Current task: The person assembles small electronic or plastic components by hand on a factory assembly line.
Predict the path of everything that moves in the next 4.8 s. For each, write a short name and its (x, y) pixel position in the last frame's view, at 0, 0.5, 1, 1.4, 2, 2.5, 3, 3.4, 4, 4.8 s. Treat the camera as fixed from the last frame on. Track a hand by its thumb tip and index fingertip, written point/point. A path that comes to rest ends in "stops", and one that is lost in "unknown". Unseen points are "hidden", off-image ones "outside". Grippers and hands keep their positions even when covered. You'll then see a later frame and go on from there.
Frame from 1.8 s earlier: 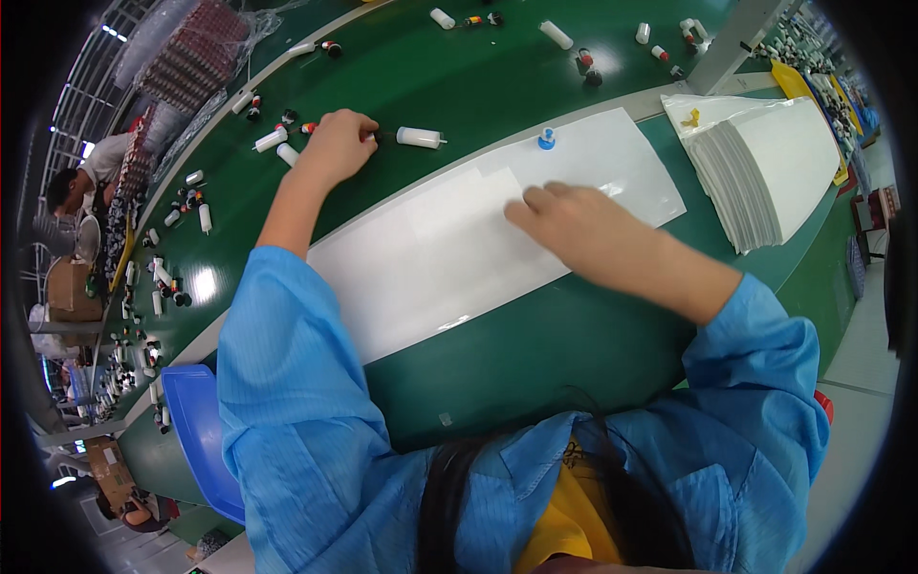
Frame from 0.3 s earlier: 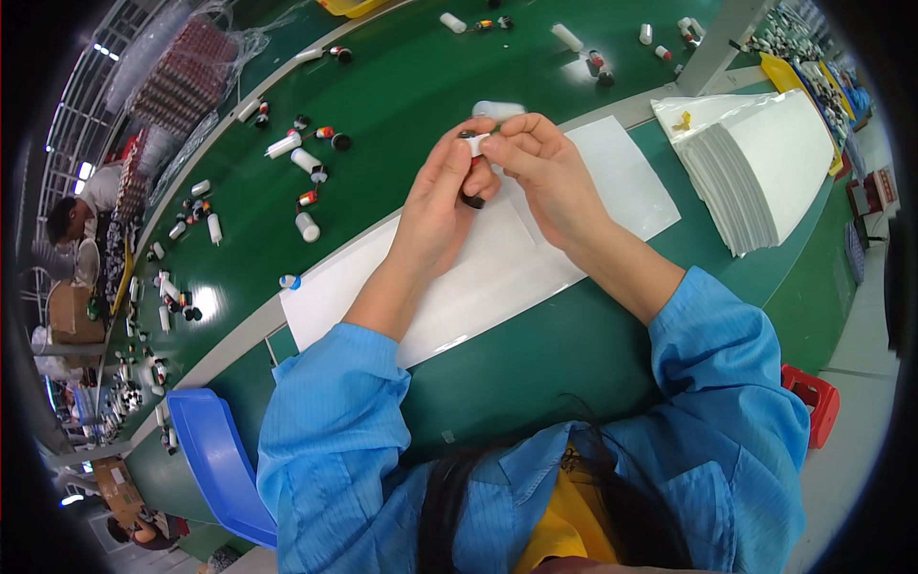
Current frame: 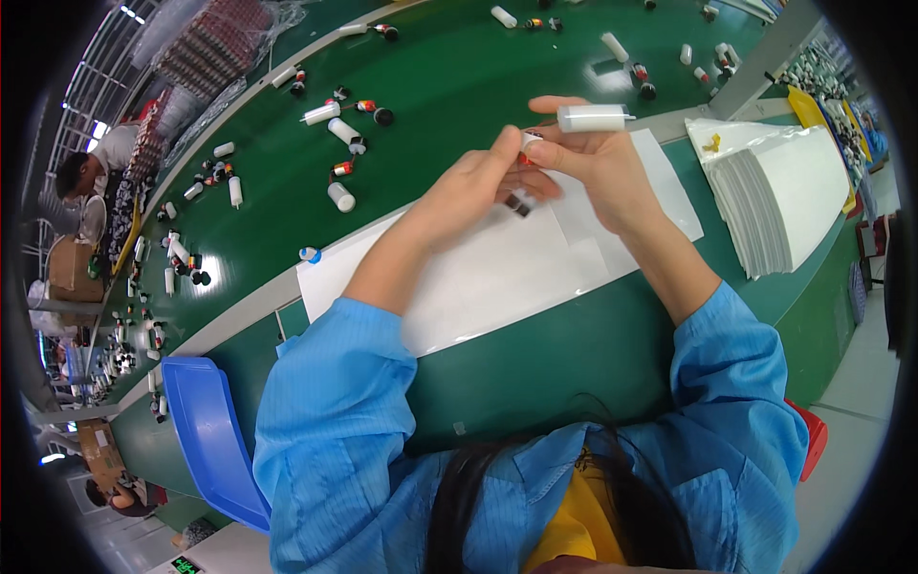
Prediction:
wired component with white cylinder and black cap: (529, 152) (585, 87) stops
wired component with white cylinder and black cap: (366, 106) (319, 117) (427, 116) (448, 123) (445, 155) (445, 173) (441, 169) (526, 100) hidden hidden
wired component with white cylinder and black cap: (341, 169) (341, 169) (341, 169) (341, 169) (341, 169) (341, 169) (341, 169) (344, 163) (332, 169) (363, 184)
small white label: hidden hidden hidden (544, 148) (447, 147) (444, 169) hidden hidden hidden hidden
left hand: (500, 128)/(534, 154) (376, 99)/(364, 97) (423, 120)/(422, 115) (442, 121)/(450, 120) (437, 159)/(459, 134) (427, 165)/(460, 157) (392, 157)/(424, 150) (340, 167)/(338, 159) (340, 198)/(338, 179) (356, 177)/(382, 173)
right hand: (540, 138)/(537, 105) (571, 234)/(555, 208) (565, 277)/(556, 263) (559, 149)/(567, 132) (461, 149)/(491, 146) (456, 165)/(481, 160) (440, 157)/(437, 105) (535, 113)/(522, 77) (473, 312)/(454, 297) (390, 173)/(417, 165)

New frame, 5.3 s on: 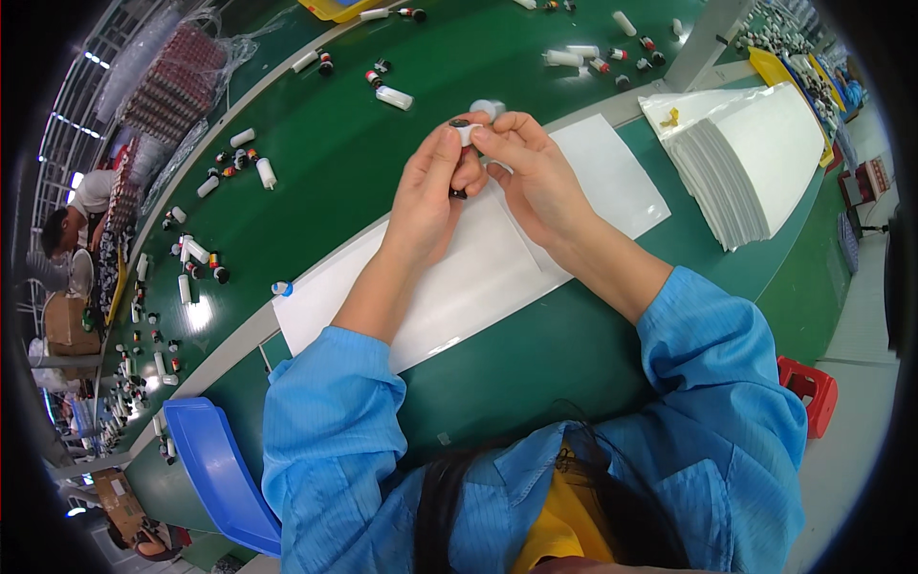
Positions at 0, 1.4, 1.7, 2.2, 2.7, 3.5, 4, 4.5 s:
wired component with white cylinder and black cap: (374, 79) (415, 120) (398, 131) (441, 145) (426, 159) (384, 201) (486, 106) (448, 113)
wired component with white cylinder and black cap: (241, 156) (241, 156) (241, 156) (241, 156) (241, 156) (241, 156) (241, 156) (301, 171)
small white label: hidden hidden hidden (465, 126) (445, 143) (418, 174) (524, 93) hidden
left hand: (445, 123)/(488, 125) (402, 123)/(408, 112) (396, 134)/(399, 128) (441, 136)/(461, 123) (426, 152)/(456, 127) (392, 159)/(446, 159) (332, 150)/(341, 127) (331, 163)/(326, 155)
right hand: (485, 131)/(501, 126) (564, 299)/(554, 283) (551, 244)/(547, 213) (489, 119)/(496, 116) (465, 138)/(472, 130) (431, 164)/(439, 146) (498, 108)/(503, 51) (432, 257)/(414, 248)

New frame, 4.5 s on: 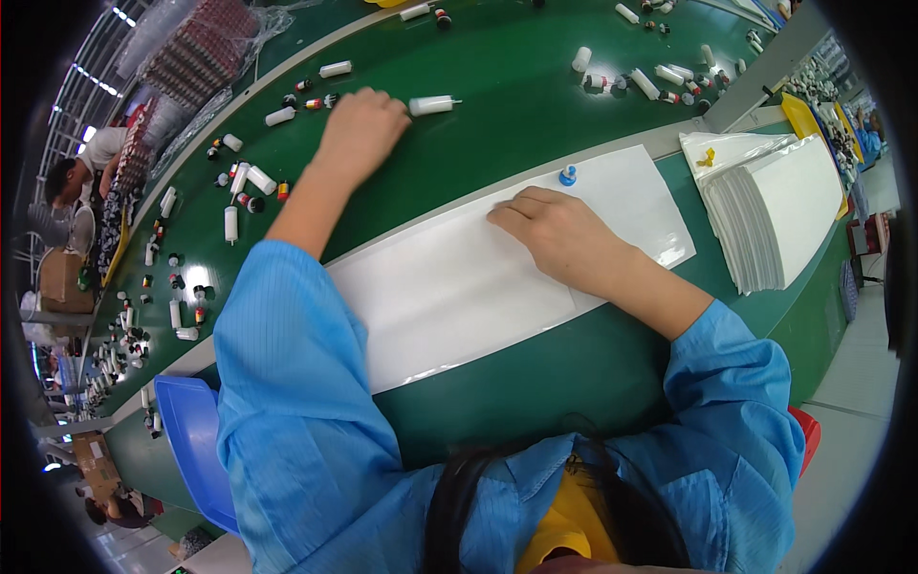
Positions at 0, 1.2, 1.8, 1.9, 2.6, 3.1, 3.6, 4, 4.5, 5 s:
wired component with white cylinder and black cap: (399, 110) (447, 148) (439, 175) (444, 172) (436, 159) (456, 170) (458, 203) (529, 112) (539, 119) (539, 119)
wired component with white cylinder and black cap: (283, 189) (283, 189) (283, 189) (283, 189) (283, 189) (283, 189) (283, 189) (346, 164) (402, 161) (417, 179)
small white label: hidden (488, 119) (460, 156) (464, 158) (451, 166) (469, 152) (501, 164) hidden hidden hidden
left hand: (399, 121)/(394, 113) (449, 137)/(470, 133) (451, 170)/(471, 139) (456, 172)/(476, 138) (420, 142)/(467, 133) (435, 137)/(484, 136) (468, 150)/(504, 189) (359, 145)/(337, 141) (413, 155)/(417, 149) (432, 161)/(454, 158)
right hand: (518, 228)/(502, 216) (507, 120)/(520, 120) (479, 159)/(500, 155) (481, 163)/(502, 158) (470, 169)/(493, 161) (488, 151)/(506, 149) (502, 168)/(499, 125) (549, 127)/(540, 94) (495, 235)/(476, 223) (483, 155)/(506, 142)

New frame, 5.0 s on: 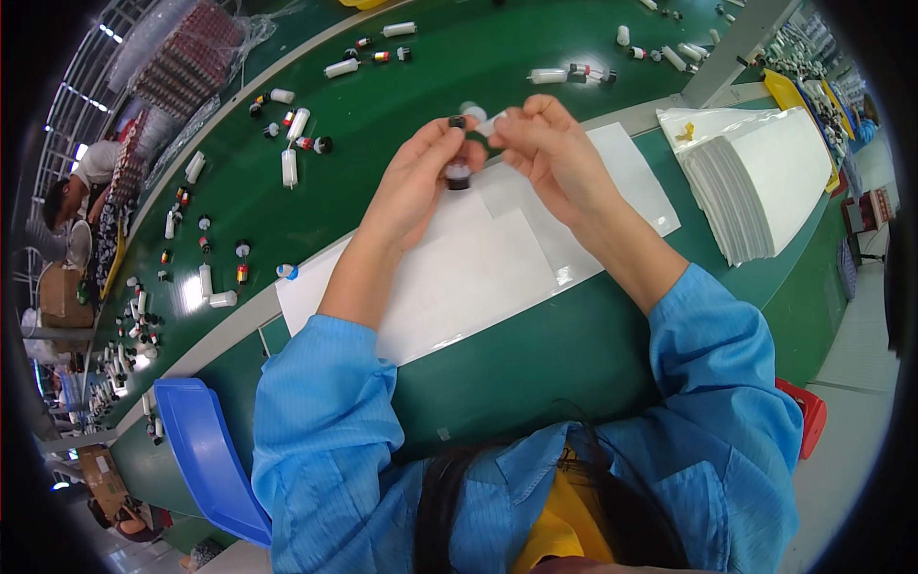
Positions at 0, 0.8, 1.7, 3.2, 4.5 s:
wired component with white cylinder and black cap: (458, 136) (457, 164) (436, 179) (483, 100) (483, 100)
wired component with white cylinder and black cap: (304, 142) (304, 142) (304, 142) (343, 167) (347, 222)
small white label: (491, 125) (512, 62) (449, 166) hidden hidden
left hand: (458, 131)/(476, 129) (458, 146)/(479, 150) (431, 161)/(470, 146) (349, 179)/(344, 162) (356, 200)/(375, 208)
right hand: (507, 122)/(525, 111) (485, 118)/(524, 64) (467, 156)/(485, 159) (468, 245)/(446, 236) (442, 143)/(465, 134)

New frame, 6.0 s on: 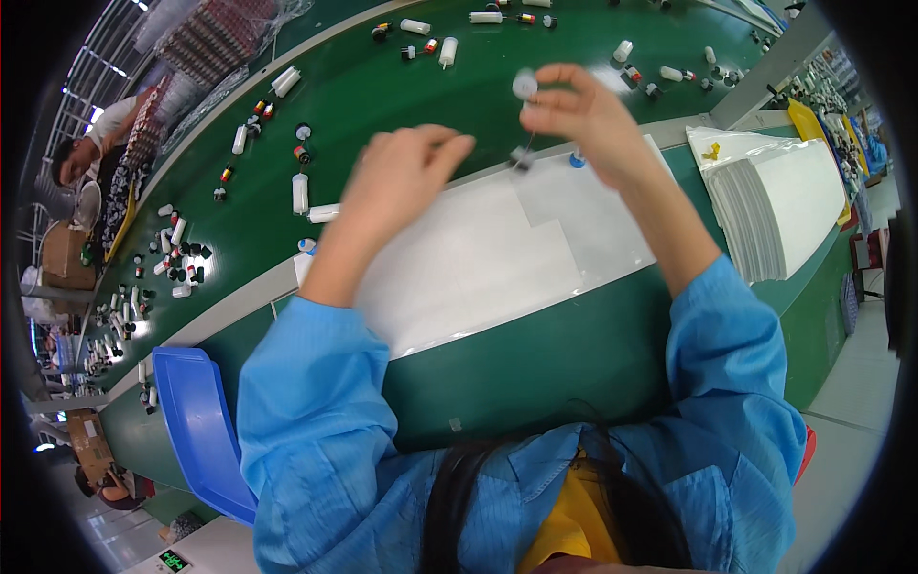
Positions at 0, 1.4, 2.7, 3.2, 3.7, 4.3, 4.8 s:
wired component with white cylinder and black cap: (529, 118) (576, 67) stops
wired component with white cylinder and black cap: (333, 211) (442, 137) (521, 108) (524, 94) stops
wired component with white cylinder and black cap: (301, 154) (301, 154) (317, 157) (331, 151) (385, 142) (397, 163) (412, 177)
small white label: hidden (491, 127) (532, 101) hidden hidden hidden hidden
small white label: hidden hidden hidden hidden (509, 198) (417, 146) (431, 160)
left hand: (457, 145)/(445, 158) (442, 127)/(465, 121) (317, 140)/(339, 119) (327, 158)/(327, 146) (381, 127)/(409, 120) (408, 152)/(436, 130) (402, 148)/(465, 167)
right hand: (531, 109)/(535, 78) (502, 129)/(518, 121) (524, 116)/(528, 72) (504, 269)/(480, 252) (510, 196)/(523, 177) (435, 143)/(460, 144) (439, 156)/(447, 139)

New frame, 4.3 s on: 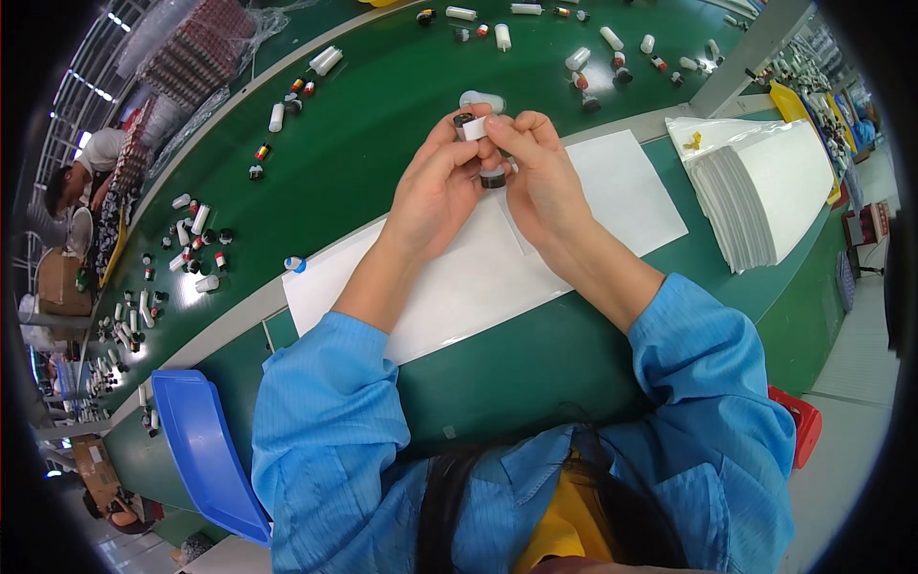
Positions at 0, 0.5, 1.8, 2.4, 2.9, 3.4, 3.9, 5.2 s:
wired component with white cylinder and black cap: (472, 136) (485, 153) (545, 92) stops
wired component with white cylinder and black cap: (262, 152) (262, 152) (395, 142) (413, 164) (445, 191) (535, 111) stops
wired component with white cylinder and black cap: (221, 260) (221, 260) (221, 260) (221, 260) (221, 260) (232, 255) (264, 212) (305, 220)
small white label: (476, 128) (492, 141) hidden hidden hidden hidden hidden hidden
small white label: hidden hidden (533, 218) (432, 145) (472, 171) hidden hidden hidden
left hand: (470, 132)/(494, 113) (464, 128)/(528, 148) (397, 129)/(421, 123) (414, 140)/(454, 129) (443, 161)/(481, 176) (233, 251)/(247, 236) (278, 210)/(274, 196) (364, 166)/(417, 141)
right hand: (497, 124)/(516, 128) (503, 136)/(503, 123) (544, 222)/(551, 202) (451, 136)/(472, 140) (469, 174)/(474, 135) (520, 215)/(501, 186) (486, 300)/(466, 287) (404, 165)/(424, 168)

